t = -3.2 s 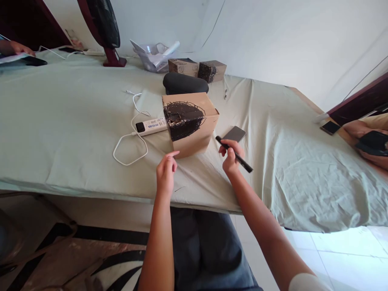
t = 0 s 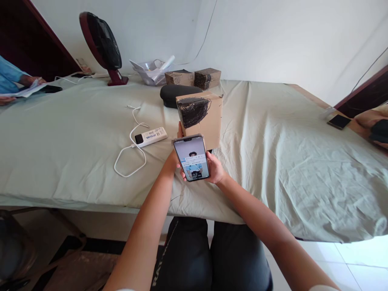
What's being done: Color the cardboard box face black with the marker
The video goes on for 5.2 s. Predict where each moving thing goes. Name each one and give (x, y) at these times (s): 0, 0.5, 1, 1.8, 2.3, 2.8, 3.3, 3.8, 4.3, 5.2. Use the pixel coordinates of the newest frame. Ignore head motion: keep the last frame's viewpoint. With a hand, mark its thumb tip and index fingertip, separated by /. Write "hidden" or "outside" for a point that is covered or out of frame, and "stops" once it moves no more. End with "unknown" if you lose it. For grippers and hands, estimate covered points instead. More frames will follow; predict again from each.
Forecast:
cardboard box with black-colored corner: hidden (186, 117) (188, 116) (203, 117) (201, 120) (199, 124) (200, 129) (199, 121) (201, 119) (191, 126)
dark smartphone: (192, 158) (218, 140) (231, 141) hidden hidden hidden (232, 139) stops
right hand: (206, 151)/(181, 160) (224, 132)/(220, 140) (228, 142)/(233, 135) (216, 144)/(235, 118) (218, 142)/(232, 116) (221, 139)/(226, 125) (221, 138)/(224, 122) (213, 150)/(231, 117) (213, 147)/(218, 123) (211, 148)/(216, 136)

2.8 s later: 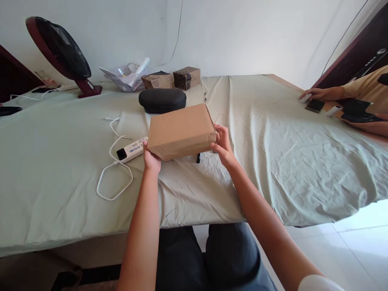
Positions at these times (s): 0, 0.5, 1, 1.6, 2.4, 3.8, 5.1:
cardboard box with black-colored corner: (181, 132) (182, 138) (179, 130) (181, 127) (174, 136) (166, 130) (171, 126)
black marker: (198, 158) (198, 158) (198, 158) (198, 158) hidden (204, 148) hidden
black marker cap: hidden hidden hidden hidden hidden (200, 143) (204, 150)
right hand: (208, 142)/(211, 126) (208, 141)/(209, 123) (201, 155)/(215, 117) (200, 154)/(202, 127) (198, 154)/(202, 139) (204, 148)/(204, 156) unknown

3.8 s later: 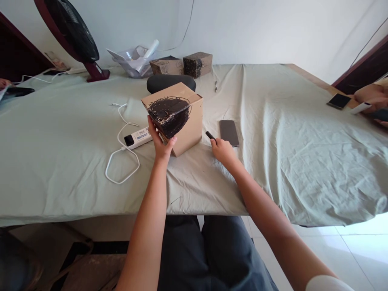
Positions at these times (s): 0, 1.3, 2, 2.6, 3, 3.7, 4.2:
cardboard box with black-colored corner: (175, 118) (180, 115) (166, 113) (159, 113) (161, 112) (170, 117) (179, 119)
black marker: (213, 140) hidden (149, 117) (164, 133) (179, 128) (185, 124) (197, 113)
black marker cap: (209, 134) (213, 142) stops
left hand: (176, 139)/(149, 115) (185, 139)/(156, 115) (186, 133)/(155, 117) (177, 127)/(147, 118) (182, 129)/(145, 119) (179, 135)/(144, 118) (177, 139)/(152, 115)

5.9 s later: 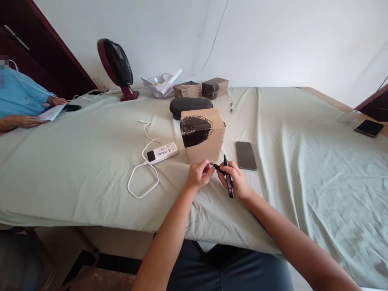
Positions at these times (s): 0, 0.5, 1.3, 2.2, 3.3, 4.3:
black marker: (229, 178) (230, 181) (220, 168) (215, 170) (212, 167) (234, 180)
black marker cap: (217, 167) (206, 161) (201, 160) (204, 163) (204, 164) hidden
left hand: (214, 168)/(212, 168) (202, 154)/(204, 162) (194, 152)/(196, 159) (198, 157)/(197, 165) (200, 156)/(199, 164) (184, 155)/(185, 161)
right hand: (220, 172)/(219, 168) (219, 178)/(216, 172) (219, 175)/(216, 172) (221, 174)/(221, 177) (219, 171)/(220, 173) (226, 167)/(221, 167)

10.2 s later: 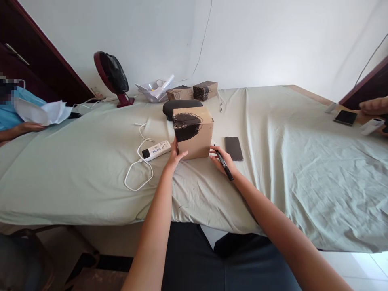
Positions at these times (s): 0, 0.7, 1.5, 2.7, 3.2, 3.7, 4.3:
cardboard box with black-colored corner: (193, 133) (194, 132) (186, 127) (188, 128) (188, 127) (185, 128) (190, 131)
black marker: (224, 163) (236, 159) (198, 151) (211, 145) (196, 154) (214, 140) (227, 131)
left hand: (188, 151)/(180, 137) (193, 152)/(178, 138) (193, 150)/(179, 138) (192, 150)/(174, 136) (192, 151)/(175, 137) (189, 150)/(170, 135) (188, 151)/(175, 135)
right hand: (210, 157)/(209, 150) (220, 142)/(215, 133) (187, 134)/(188, 138) (192, 126)/(191, 126) (185, 139)/(185, 142) (199, 129)/(200, 132) (212, 119)/(213, 117)

